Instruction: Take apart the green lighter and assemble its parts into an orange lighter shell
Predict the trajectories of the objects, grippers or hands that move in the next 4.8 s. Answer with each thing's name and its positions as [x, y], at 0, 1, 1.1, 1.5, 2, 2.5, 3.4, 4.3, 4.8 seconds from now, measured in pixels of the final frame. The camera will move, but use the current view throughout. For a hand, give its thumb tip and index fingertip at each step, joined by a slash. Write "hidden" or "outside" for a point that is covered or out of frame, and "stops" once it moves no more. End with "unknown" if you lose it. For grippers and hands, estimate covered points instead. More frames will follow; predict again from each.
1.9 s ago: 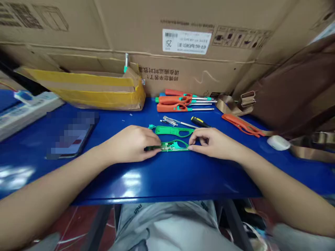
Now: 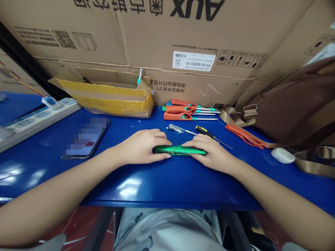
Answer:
left hand: [169, 156]/[172, 149] [171, 160]/[169, 152] [170, 159]/[169, 152] [168, 158]/[165, 153] [172, 158]/[170, 155] [177, 158]/[173, 154] [177, 154]/[180, 147] [173, 157]/[166, 158] [169, 158]/[171, 152]
right hand: [189, 152]/[182, 148] [185, 158]/[180, 147] [185, 157]/[179, 148] [183, 158]/[178, 146] [188, 157]/[186, 154] [189, 156]/[189, 156] [187, 158]/[181, 145] [191, 158]/[197, 162] [194, 148]/[196, 146]

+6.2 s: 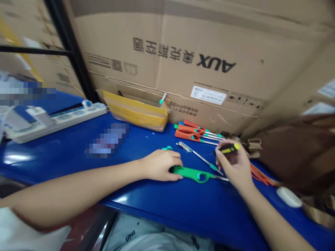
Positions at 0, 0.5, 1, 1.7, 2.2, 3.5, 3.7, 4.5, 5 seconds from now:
black and yellow screwdriver: [228, 149] [175, 140] [167, 136] [178, 136] [189, 133] [218, 147] [217, 150] [217, 155] [217, 151]
tiny screw: hidden [150, 133] [150, 133] [156, 137] [162, 134] [184, 156] [182, 159] [184, 165] [185, 164]
left hand: [182, 178]/[182, 170] [181, 184]/[178, 173] [180, 184]/[177, 172] [181, 183]/[179, 171] [181, 182]/[180, 170] [183, 160]/[184, 162] [182, 162]/[182, 163] [183, 170]/[183, 170] [186, 180]/[188, 160]
right hand: [218, 150]/[222, 143] [172, 144]/[167, 138] [164, 139]/[160, 134] [174, 139]/[172, 135] [184, 133]/[184, 132] [216, 146]/[219, 144] [214, 151]/[217, 147] [210, 158]/[210, 154] [213, 153]/[211, 146]

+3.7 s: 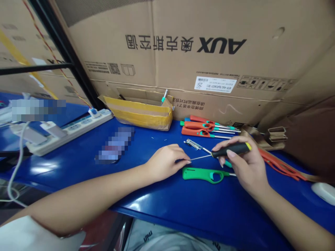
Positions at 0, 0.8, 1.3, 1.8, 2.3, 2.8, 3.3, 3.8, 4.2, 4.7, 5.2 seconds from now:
black and yellow screwdriver: [231, 150] [229, 156] [230, 152] [211, 146] [206, 146] [204, 147] [203, 148] [200, 148] [194, 149] [198, 152] [200, 151]
tiny screw: [190, 160] [193, 167] [193, 169] [189, 172] hidden hidden hidden hidden hidden hidden hidden
left hand: [191, 162]/[191, 164] [193, 172]/[193, 171] [196, 182]/[197, 160] [190, 181]/[191, 170] [190, 180]/[191, 171] [190, 181]/[190, 171] [189, 180]/[190, 171] [190, 179]/[189, 171] [189, 179]/[191, 171] stops
right hand: [227, 149]/[230, 145] [223, 158]/[221, 153] [226, 153]/[222, 145] [204, 148]/[203, 142] [198, 148]/[199, 142] [195, 150]/[196, 144] [195, 152]/[197, 132] [191, 156]/[191, 142] [191, 146]/[183, 134] [193, 151]/[189, 143] [192, 153]/[191, 142]

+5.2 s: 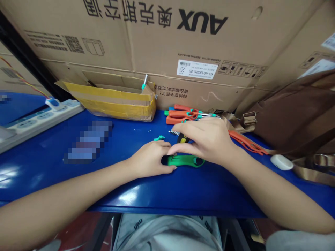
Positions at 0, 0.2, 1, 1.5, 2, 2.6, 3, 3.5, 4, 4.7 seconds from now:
black and yellow screwdriver: [182, 139] [179, 136] [186, 138] [184, 135] [185, 139] [181, 142] [182, 143] [180, 142] [179, 140] [224, 121]
right hand: [173, 142]/[173, 131] [180, 139]/[166, 129] [176, 142]/[182, 136] [186, 136]/[172, 129] [177, 148]/[171, 140] [179, 146]/[171, 145] [181, 146]/[174, 145] [173, 148]/[175, 141] [179, 144]/[169, 137] [209, 121]/[214, 120]

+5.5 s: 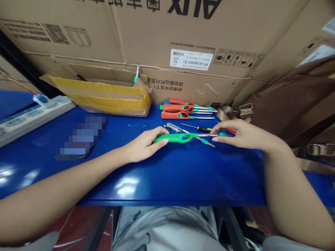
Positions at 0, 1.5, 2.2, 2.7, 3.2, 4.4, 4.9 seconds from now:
green lighter body with nozzle: [174, 139] [174, 143] [171, 141] [171, 142] [177, 128] [177, 109] [177, 109]
green lighter shell cover: [174, 137] [175, 141] [171, 138] [171, 140] [177, 126] [177, 108] [177, 108]
orange lighter shell half: [232, 130] [232, 130] [232, 130] [232, 130] [232, 130] [238, 143] [235, 146]
orange lighter shell half: [244, 133] [244, 133] [244, 133] [244, 133] [244, 133] [242, 141] [239, 144]
assembled orange lighter: [179, 108] [179, 108] [179, 108] [179, 108] [179, 108] [186, 124] [188, 127]
left hand: [169, 141]/[169, 138] [173, 134]/[163, 147] [173, 132]/[166, 149] [172, 133]/[164, 151] [175, 130]/[168, 128] [179, 141]/[182, 139] [187, 144]/[188, 131]
right hand: [214, 139]/[212, 137] [195, 144]/[200, 147] [195, 143]/[196, 145] [192, 145]/[194, 147] [202, 133]/[202, 132] [231, 138]/[233, 134] [226, 137]/[230, 137]

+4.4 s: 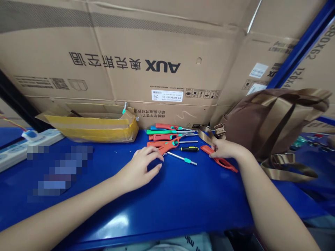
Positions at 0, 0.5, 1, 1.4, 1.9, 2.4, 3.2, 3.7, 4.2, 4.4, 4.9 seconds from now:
orange lighter shell half: [220, 160] [216, 162] [217, 160] [166, 184] [167, 208] [168, 179] [160, 180] [162, 178] stops
orange lighter shell half: [222, 158] [219, 160] [219, 157] [165, 174] [169, 177] [170, 169] [162, 166] [167, 163] [167, 164] [167, 164] [163, 165]
assembled orange lighter: [167, 146] [171, 149] [165, 138] [163, 142] stops
metal nozzle tube with teal collar: [180, 158] [180, 158] [180, 158] [180, 158] [180, 158] [180, 158] [180, 158] [173, 155] [169, 154] [171, 159] [175, 166]
left hand: [161, 164]/[164, 162] [170, 166]/[170, 153] [159, 141]/[164, 138] [163, 158]/[166, 156] [159, 185]/[163, 174] [142, 163]/[147, 160] [133, 155]/[132, 151] [140, 156]/[138, 158] [153, 171]/[153, 153] [154, 172]/[156, 162] [151, 175]/[156, 165]
right hand: [212, 156]/[213, 152] [206, 155]/[210, 154] [209, 153]/[209, 153] [165, 193]/[169, 178] [178, 207]/[175, 188] [175, 180]/[178, 178] [168, 178]/[165, 176] [178, 155]/[179, 156] [175, 157]/[177, 157] [179, 157]/[180, 161] [182, 166]/[187, 167]

